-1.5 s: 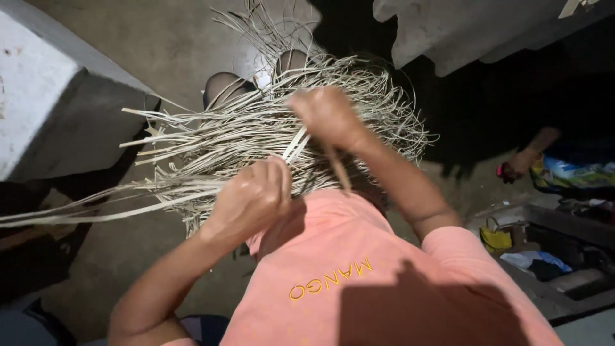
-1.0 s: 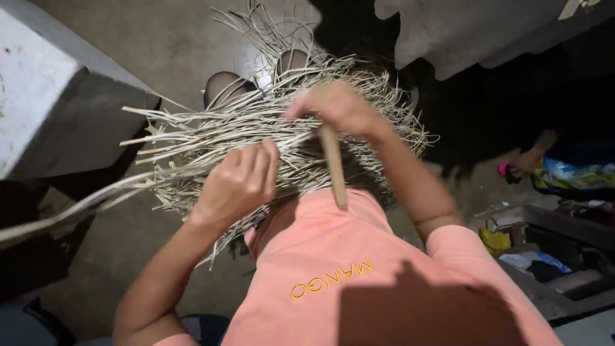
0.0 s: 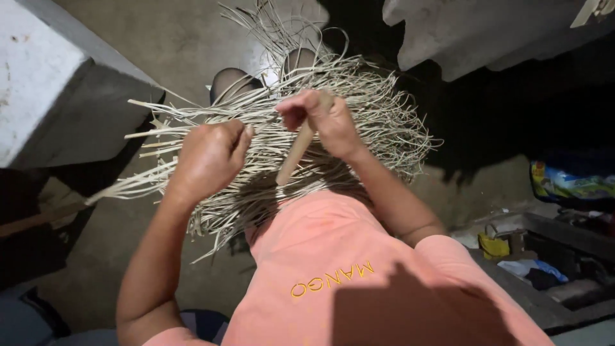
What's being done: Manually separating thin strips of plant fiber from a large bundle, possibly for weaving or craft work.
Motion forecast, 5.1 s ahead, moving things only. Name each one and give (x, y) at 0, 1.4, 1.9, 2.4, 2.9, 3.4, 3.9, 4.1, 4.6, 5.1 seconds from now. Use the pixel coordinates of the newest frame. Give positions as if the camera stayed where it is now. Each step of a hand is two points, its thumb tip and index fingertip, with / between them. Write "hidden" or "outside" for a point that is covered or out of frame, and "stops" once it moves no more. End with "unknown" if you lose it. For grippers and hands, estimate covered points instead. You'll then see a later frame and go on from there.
flat wooden scraping stick: (304, 139) (318, 132) (364, 114) (350, 130) (344, 134) (344, 154) (327, 153) (326, 153) (392, 116) (336, 146)
small bunch of pale fiber strips: (245, 135) (275, 132) (294, 118) (304, 115) (305, 118) (309, 121) (314, 127) (313, 136) (283, 140) (296, 140)
left hand: (249, 136)/(237, 149) (267, 153)/(250, 147) (285, 127)/(284, 140) (296, 124)/(296, 143) (301, 130)/(297, 144) (308, 131)/(309, 138) (311, 141)/(309, 149) (314, 144)/(310, 153) (288, 155)/(284, 167) (298, 151)/(285, 171)
right hand: (309, 95)/(285, 106) (290, 79)/(313, 113) (348, 59)/(358, 90) (339, 101)/(329, 109) (334, 93)/(320, 105) (320, 115)/(322, 121) (315, 116)/(319, 129) (308, 110)/(321, 133) (396, 69)/(394, 88) (314, 114)/(322, 128)

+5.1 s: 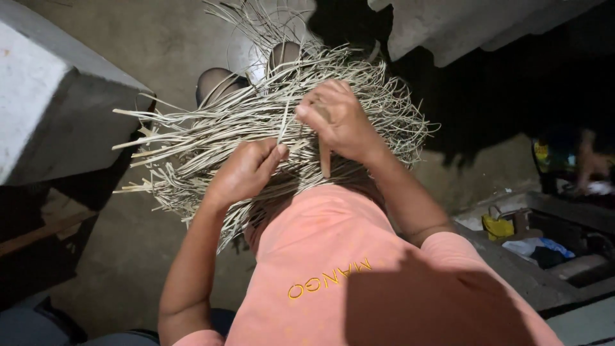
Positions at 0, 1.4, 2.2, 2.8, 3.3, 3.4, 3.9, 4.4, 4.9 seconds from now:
flat wooden scraping stick: (324, 140) (299, 145) (305, 153) (344, 115) (326, 146) (323, 150) (324, 155) (349, 111) (310, 105)
small bunch of pale fiber strips: (282, 137) (286, 150) (284, 158) (272, 156) (285, 146) (286, 149) (293, 147) (257, 132) (267, 148)
left hand: (284, 149)/(273, 170) (291, 157)/(290, 169) (283, 163)/(273, 184) (267, 170)/(262, 176) (269, 154)/(262, 139) (271, 156)/(263, 143) (279, 162)/(274, 153) (257, 145)/(257, 164) (270, 160)/(278, 175)
right hand: (298, 109)/(308, 122) (269, 120)/(290, 138) (271, 129)/(285, 130) (323, 57)/(326, 88) (294, 102)/(301, 129) (290, 108)/(300, 136) (283, 107)/(308, 122) (347, 64)/(350, 93) (305, 75)/(307, 104)

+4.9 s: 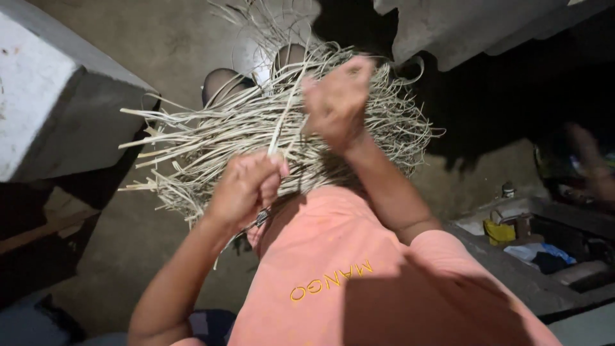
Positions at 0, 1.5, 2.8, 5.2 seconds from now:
flat wooden scraping stick: (317, 108) (375, 53) (298, 162) (262, 134)
small bunch of pale fiber strips: (274, 149) (277, 176) (268, 162) (231, 129)
left hand: (276, 162)/(284, 177) (278, 189)/(287, 198) (265, 168)/(274, 176) (216, 154)/(222, 148)
right hand: (313, 78)/(315, 107) (370, 25)/(367, 40) (268, 157)/(251, 156) (235, 129)/(225, 120)

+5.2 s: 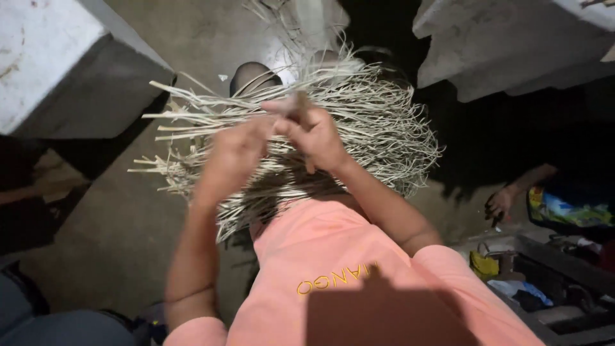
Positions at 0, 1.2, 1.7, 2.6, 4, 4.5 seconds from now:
flat wooden scraping stick: (304, 130) (429, 87) (401, 75) (417, 85) (396, 60) (368, 85)
small bunch of pale fiber strips: (274, 120) (379, 92) (386, 89) (346, 100) (336, 125) (313, 88)
left hand: (255, 142)/(261, 137) (374, 108)/(385, 113) (383, 104)/(384, 116) (333, 119)/(323, 135) (291, 194)/(293, 187) (281, 98)/(264, 60)
right hand: (279, 121)/(269, 111) (428, 70)/(393, 67) (375, 65)/(385, 95) (413, 58)/(393, 76) (388, 27)/(391, 57) (362, 51)/(368, 82)

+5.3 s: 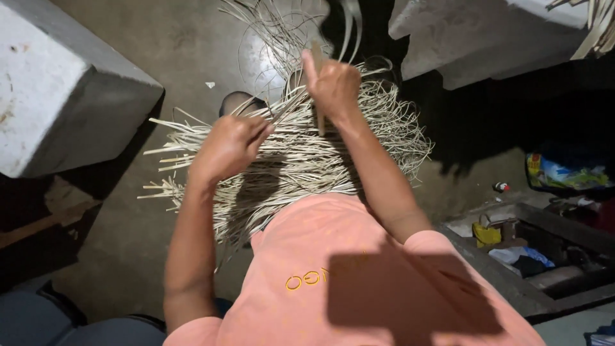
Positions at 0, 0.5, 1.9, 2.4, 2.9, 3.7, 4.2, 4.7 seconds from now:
flat wooden scraping stick: (318, 88) (305, 99) (311, 104) (325, 97) (369, 76) (300, 126) (306, 119) (329, 86)
small bunch of pale fiber strips: (285, 110) (250, 106) (288, 110) (301, 123) (280, 126) (289, 132) (293, 125) (296, 130)
left hand: (268, 132)/(261, 138) (220, 139)/(206, 101) (294, 124)/(277, 131) (294, 134)/(292, 143) (275, 123)/(281, 137) (288, 139)/(284, 149) (291, 134)/(286, 145) (293, 142)/(286, 155)
right hand: (307, 56)/(320, 87) (288, 65)/(306, 95) (293, 72)/(310, 98) (307, 64)/(323, 94) (352, 66)/(344, 53) (271, 108)/(289, 120) (278, 97)/(296, 112) (309, 47)/(321, 77)

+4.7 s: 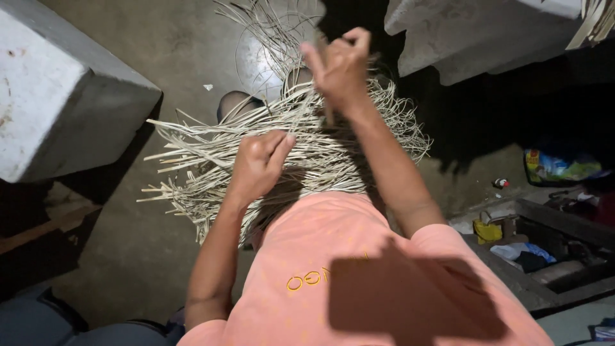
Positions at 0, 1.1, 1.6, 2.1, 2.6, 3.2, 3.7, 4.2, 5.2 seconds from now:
flat wooden scraping stick: (326, 82) (297, 126) (379, 73) (304, 133) (314, 125) (305, 136) (380, 75) (314, 121) (321, 135)
small bunch of pale fiber strips: (293, 128) (282, 119) (265, 147) (280, 126) (290, 126) (275, 130) (273, 151) (287, 135) (294, 139)
left hand: (290, 140)/(283, 153) (281, 127)/(282, 137) (258, 156)/(263, 167) (276, 136)/(279, 143) (285, 139)/(287, 151) (272, 134)/(276, 140) (267, 159)/(272, 169) (271, 151)/(270, 136) (273, 153)/(273, 140)
right hand: (304, 42)/(318, 73) (269, 98)/(291, 118) (373, 37)/(385, 60) (284, 107)/(296, 123) (287, 87)/(306, 102) (289, 113)/(288, 129) (377, 41)/(375, 63) (279, 96)/(308, 118) (297, 95)/(303, 112)

